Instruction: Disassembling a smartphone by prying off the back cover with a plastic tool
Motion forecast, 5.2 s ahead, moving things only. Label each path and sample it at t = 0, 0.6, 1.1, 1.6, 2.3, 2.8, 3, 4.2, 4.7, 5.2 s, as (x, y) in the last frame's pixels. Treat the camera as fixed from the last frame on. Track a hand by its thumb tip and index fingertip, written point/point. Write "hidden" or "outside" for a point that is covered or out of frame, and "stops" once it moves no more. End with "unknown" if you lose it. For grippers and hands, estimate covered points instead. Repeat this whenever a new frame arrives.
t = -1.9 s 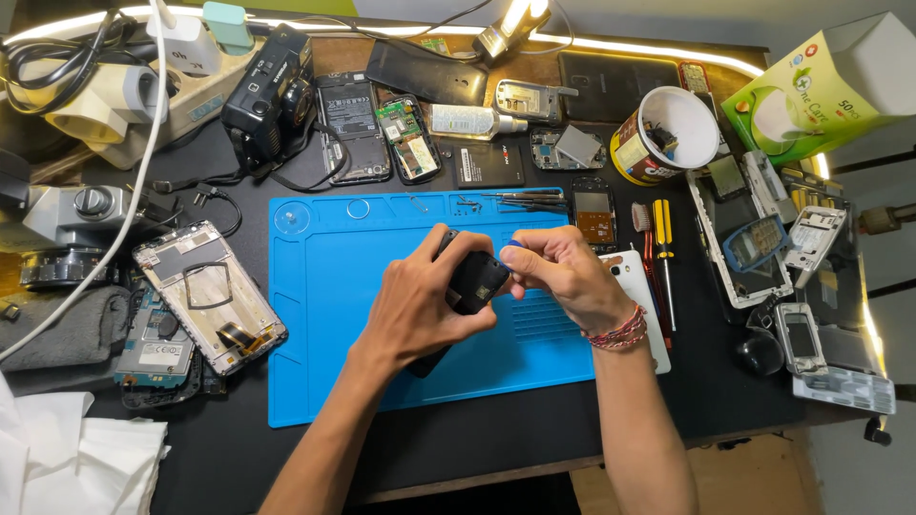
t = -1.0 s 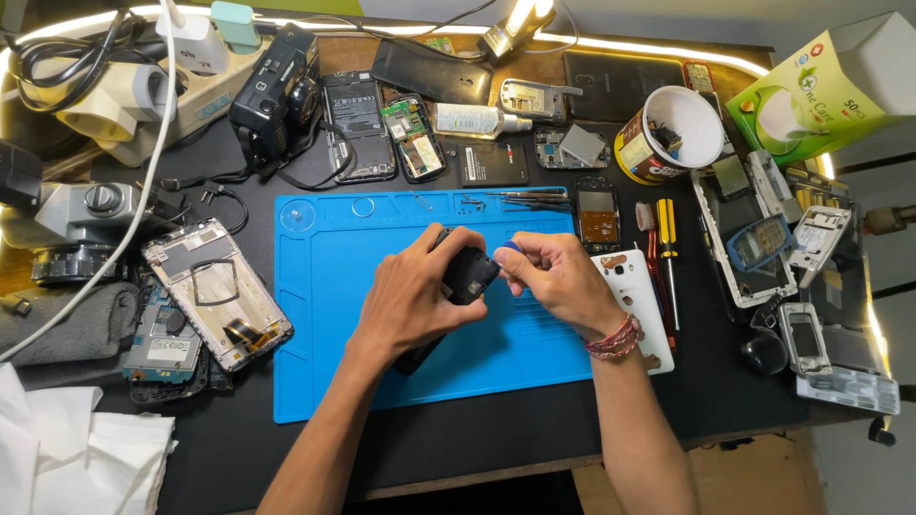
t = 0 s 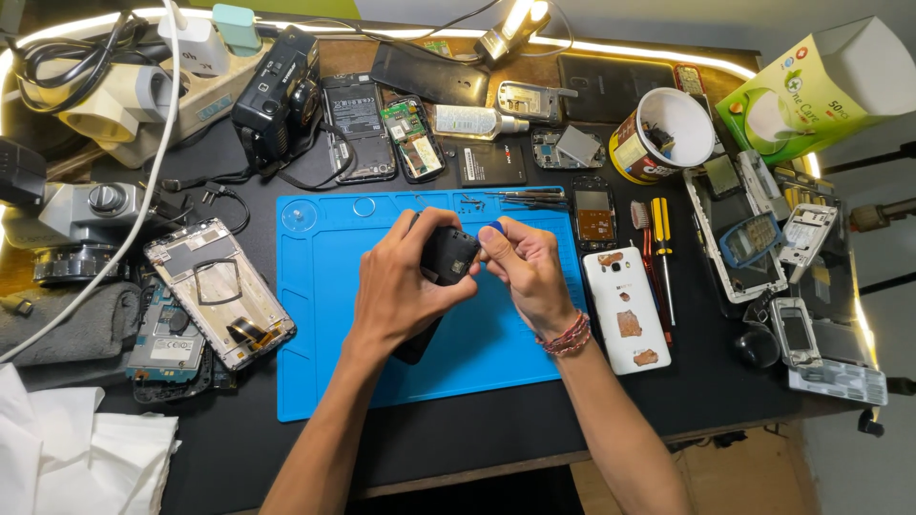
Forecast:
black smartphone: (437, 279) (421, 279) (436, 287) (445, 282) (438, 283) (435, 279) (434, 287) (428, 287) (420, 276) (418, 237)
blue plastic pry pick: (494, 229) (494, 231) (498, 251) (505, 244) (489, 229) (478, 243) (474, 242) (465, 244) (458, 303) hidden
left hand: (477, 273)/(458, 230) (458, 269)/(440, 219) (476, 286)/(460, 234) (476, 273)/(459, 222) (472, 280)/(456, 221) (472, 271)/(452, 211) (443, 255)/(447, 208) (431, 218)/(425, 217) (403, 203)/(406, 202) (378, 188)/(436, 188)
right hand: (481, 226)/(480, 260) (485, 225)/(472, 262) (489, 243)/(482, 275) (500, 237)/(488, 270) (476, 228)/(476, 264) (479, 235)/(476, 275) (473, 233)/(467, 276) (455, 239)/(460, 278) (453, 301)/(462, 336) (468, 254)/(469, 289)

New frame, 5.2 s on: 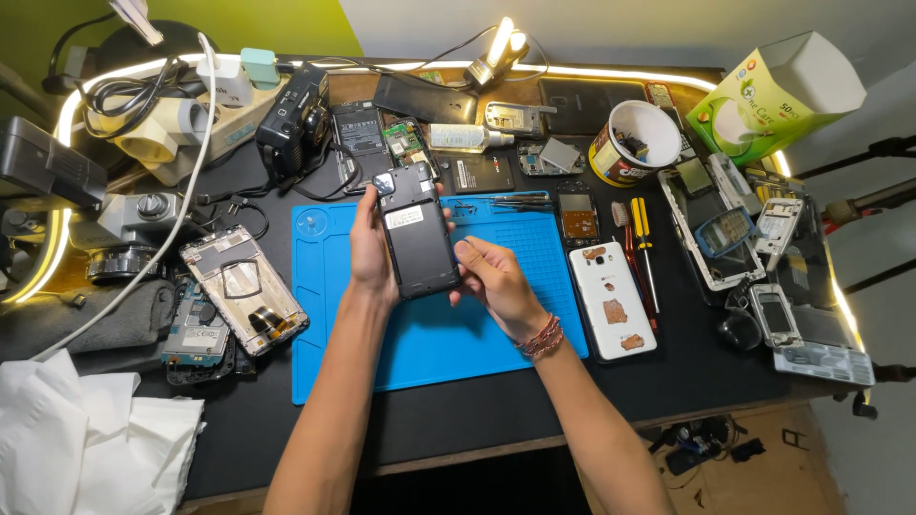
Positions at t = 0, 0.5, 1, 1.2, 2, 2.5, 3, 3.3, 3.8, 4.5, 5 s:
black smartphone: (417, 230) (422, 233) (441, 248) (443, 246) (448, 296) (451, 291) (448, 295) stops
left hand: (381, 188)/(431, 188) (382, 184)/(410, 154) (402, 208)/(429, 180) (405, 210)/(429, 180) (413, 267)/(433, 229) (415, 262)/(442, 223) (413, 264)/(441, 226) (419, 265)/(451, 230) (418, 265)/(443, 228) stops
right hand: (460, 242)/(462, 274) (463, 247)/(464, 278) (481, 256)/(482, 289) (480, 257)/(482, 290) (489, 333)/(499, 361) (491, 341)/(500, 372) (491, 345)/(502, 376) (484, 353)/(497, 384) (488, 353)/(505, 390) (477, 358)/(488, 390) (486, 357)/(501, 392)

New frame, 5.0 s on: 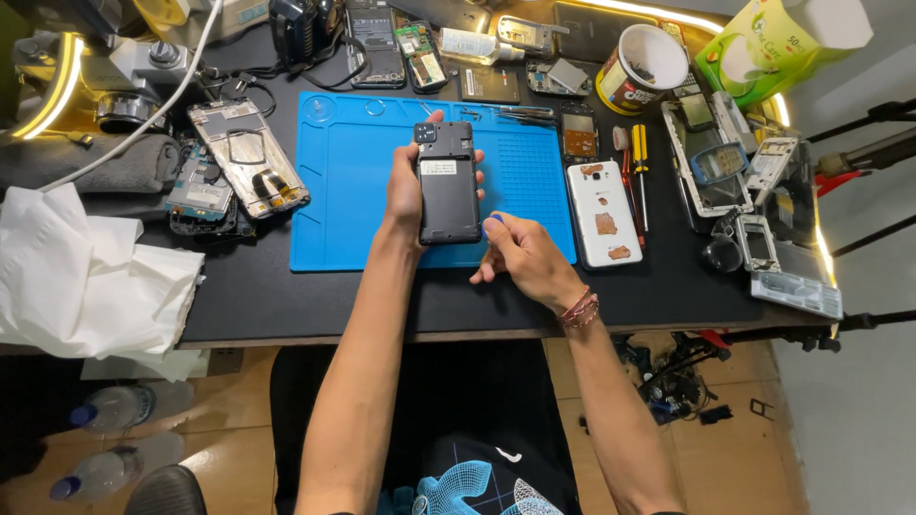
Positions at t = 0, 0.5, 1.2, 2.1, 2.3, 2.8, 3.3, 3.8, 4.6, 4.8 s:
black smartphone: (448, 183) (438, 178) (431, 173) (437, 160) (426, 147) stops
blue plastic pry pick: (494, 219) (477, 217) (478, 207) (483, 184) (482, 177) (484, 179) (490, 175) (399, 242) (492, 162) (487, 165)
left hand: (418, 146)/(444, 113) (409, 143)/(437, 111) (402, 143)/(423, 108) (403, 128)/(424, 95) (390, 108)/(412, 73) (400, 112)/(427, 78) (390, 116)/(411, 80) stops
right hand: (483, 220)/(494, 254) (477, 207)/(482, 244) (477, 199)/(484, 232) (484, 182)/(487, 214) (478, 174)/(482, 209) (483, 177)/(488, 211) (490, 173)/(493, 207) (399, 226)/(420, 266) (488, 160)/(482, 191) (486, 159)/(480, 194)

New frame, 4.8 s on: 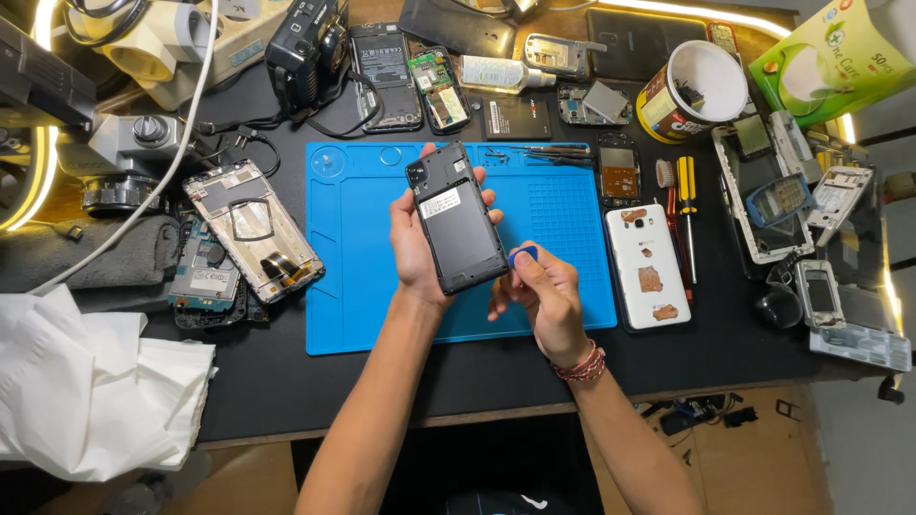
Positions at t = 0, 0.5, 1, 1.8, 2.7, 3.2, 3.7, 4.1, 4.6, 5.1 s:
black smartphone: (457, 219) (455, 218) (458, 222) (452, 218) (443, 208) (444, 210) (460, 207) (448, 219) (434, 213) (441, 205)
blue plastic pry pick: (524, 256) (520, 260) (520, 263) (503, 267) (531, 238) (531, 242) (539, 237) (542, 240) (513, 254) (510, 251)
left hand: (413, 190)/(434, 147) (410, 186)/(433, 141) (414, 190)/(434, 145) (402, 190)/(416, 142) (391, 185)/(404, 147) (380, 180)/(454, 154) (416, 189)/(498, 192) (407, 188)/(474, 202) (382, 187)/(446, 182) (439, 184)/(477, 196)
right hand: (522, 251)/(516, 288) (519, 252)/(523, 298) (520, 256)/(530, 296) (507, 261)/(508, 307) (538, 236)/(502, 239) (534, 239)/(498, 243) (538, 236)/(506, 241) (538, 237)/(505, 239) (506, 259)/(506, 232) (501, 261)/(512, 239)

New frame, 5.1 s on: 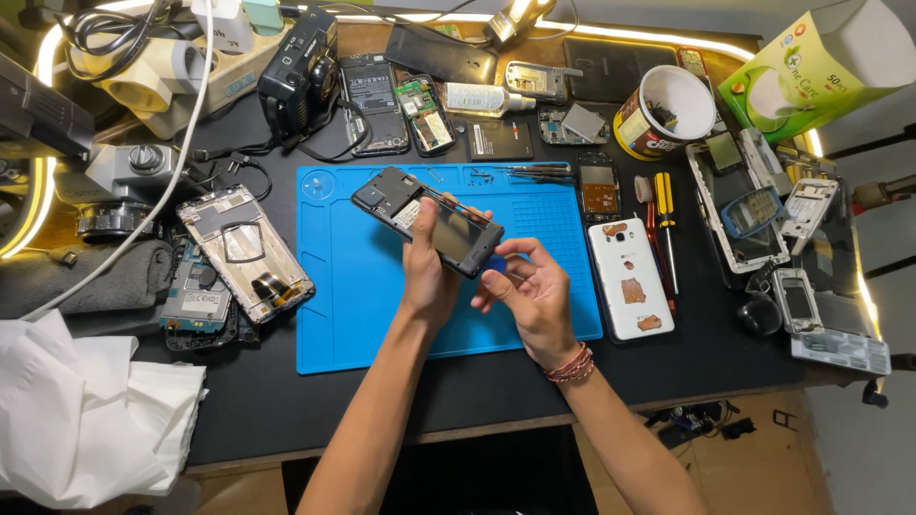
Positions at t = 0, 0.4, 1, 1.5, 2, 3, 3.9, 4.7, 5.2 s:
black smartphone: (426, 222) (439, 223) (445, 218) (446, 221) (456, 226) (461, 229) (448, 219) (446, 229) (451, 227)
blue plastic pry pick: (495, 265) (509, 258) (528, 250) (530, 250) (538, 247) (546, 248) (528, 263) (518, 257) (520, 254)
left hand: (424, 201)/(461, 213) (478, 266)/(482, 207) (500, 254)/(435, 178) (499, 259)/(436, 181) (508, 272)/(453, 187) (501, 276)/(463, 192) (501, 262)/(443, 183) (503, 253)/(435, 193) (497, 249)/(436, 192)
right hand: (486, 274)/(497, 253) (519, 250)/(523, 239) (535, 243)/(529, 234) (535, 242)/(540, 245) (544, 240)/(551, 241) (552, 239)/(560, 242) (531, 253)/(540, 256) (526, 246)/(534, 251) (527, 244)/(534, 248)

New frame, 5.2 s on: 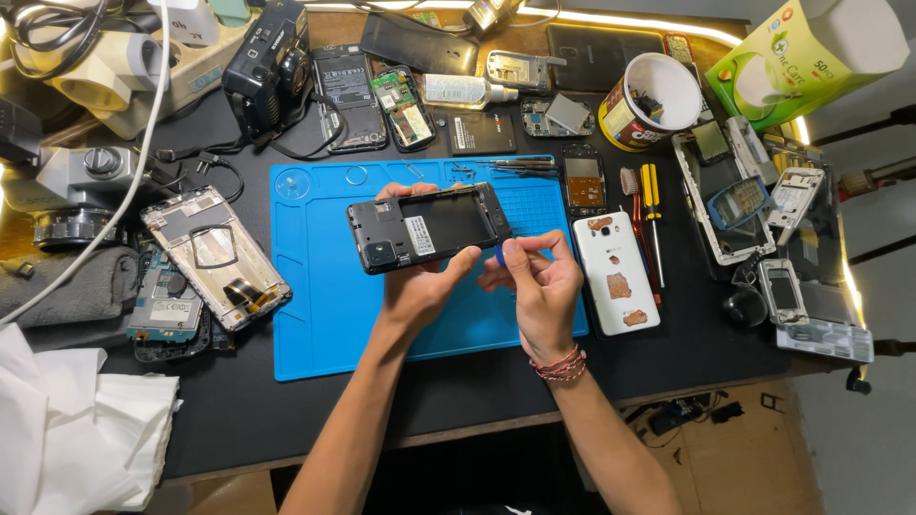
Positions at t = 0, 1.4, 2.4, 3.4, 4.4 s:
black smartphone: (429, 227) (444, 233) (460, 234) (464, 225) (444, 239)
blue plastic pry pick: (502, 253) hidden hidden (475, 265) (509, 265)
left hand: (477, 250)/(412, 191) (484, 261)/(428, 205) (442, 249)/(431, 197) (409, 223)/(412, 191) (432, 273)/(415, 223)
right hand: (509, 243)/(517, 246) (488, 253)/(496, 256) (477, 264)/(487, 265) (480, 258)/(501, 261) (512, 260)/(514, 261)

